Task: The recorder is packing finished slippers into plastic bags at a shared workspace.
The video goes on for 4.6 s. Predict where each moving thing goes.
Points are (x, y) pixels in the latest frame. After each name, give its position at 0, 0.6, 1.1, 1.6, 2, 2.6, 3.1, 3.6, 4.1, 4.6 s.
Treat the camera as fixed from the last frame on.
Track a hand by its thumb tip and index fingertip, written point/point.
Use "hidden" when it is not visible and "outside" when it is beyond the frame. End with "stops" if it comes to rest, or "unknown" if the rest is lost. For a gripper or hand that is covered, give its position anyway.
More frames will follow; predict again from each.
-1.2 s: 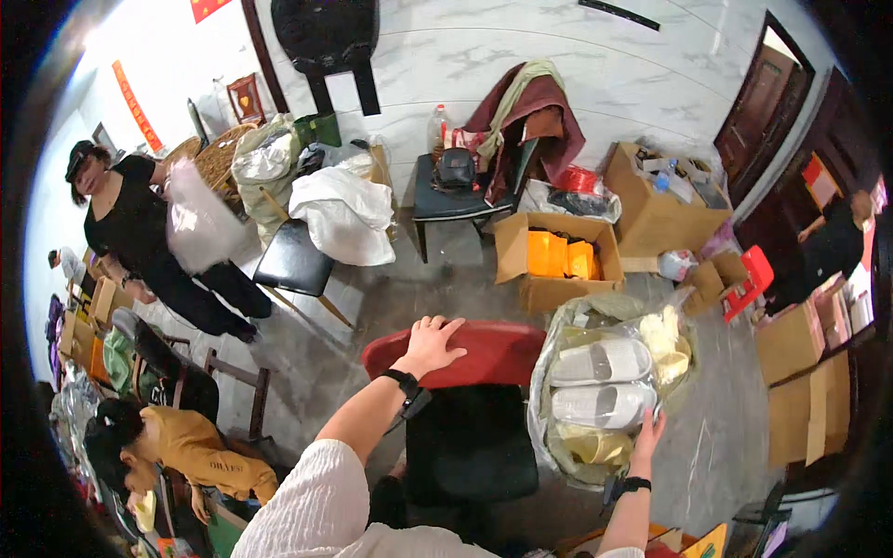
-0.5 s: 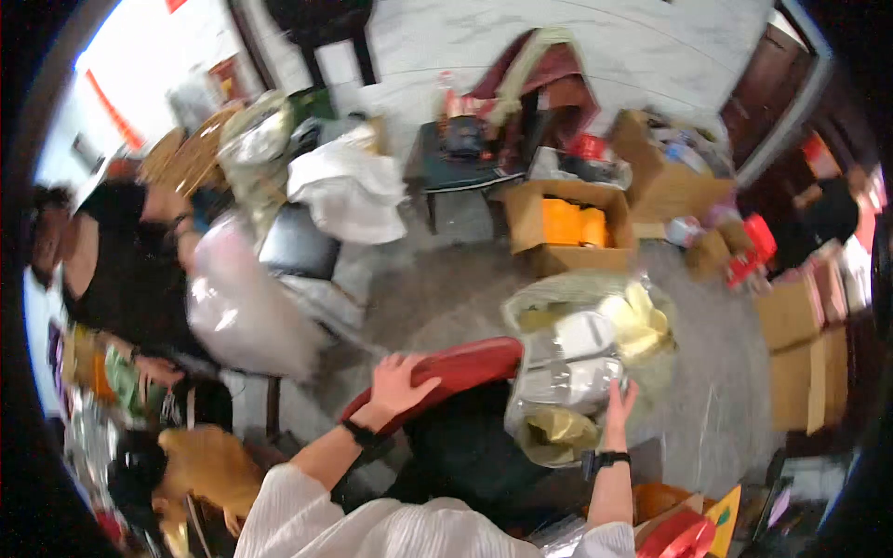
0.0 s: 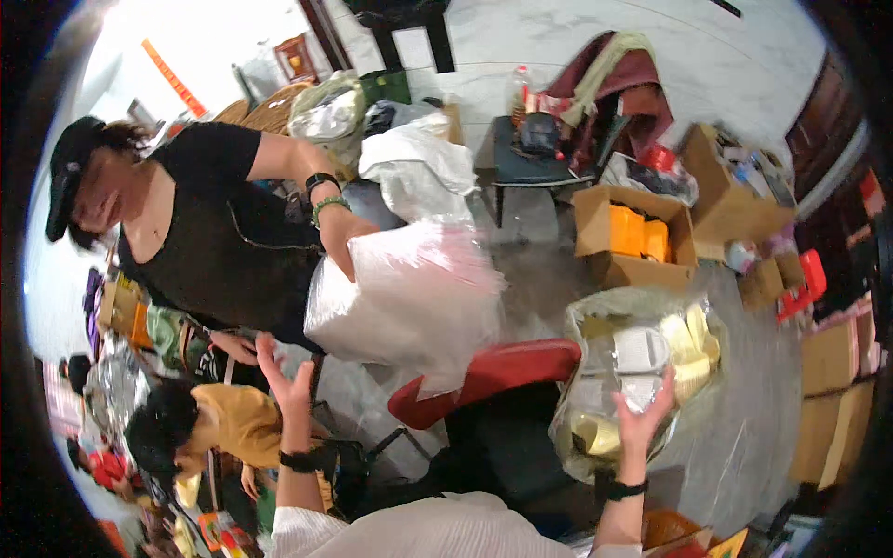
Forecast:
stack of clear plastic bags: (407, 297) (465, 359) (534, 424) (609, 547) outside outside outside outside stops
left hand: (303, 362)/(263, 338) (424, 350)/(461, 338) (534, 423)/(559, 409) (603, 533)/(615, 523) outside outside outside (565, 540)/(569, 533) (538, 446)/(556, 431) (452, 307)/(445, 298)
right hand: (614, 396)/(670, 370) (544, 419)/(549, 398) (597, 477)/(604, 451) outside outside outside outside outside outside outside

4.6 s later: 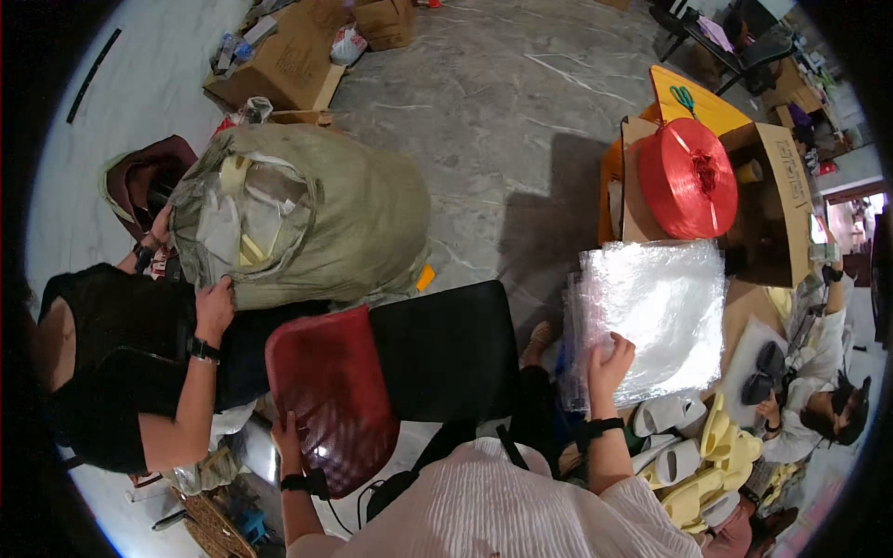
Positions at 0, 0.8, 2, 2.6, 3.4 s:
chair with red backrest and black seat: (384, 370) (378, 375) (449, 485) (492, 492) (437, 308)
left hand: (289, 412)/(287, 411) (309, 424)/(305, 426) (449, 483)/(430, 469) (417, 399)/(411, 382) (303, 284)/(300, 259)
right hand: (598, 344)/(613, 333) (609, 346)/(631, 330) (607, 336)/(629, 319) (605, 336)/(628, 322) (597, 340)/(624, 325)

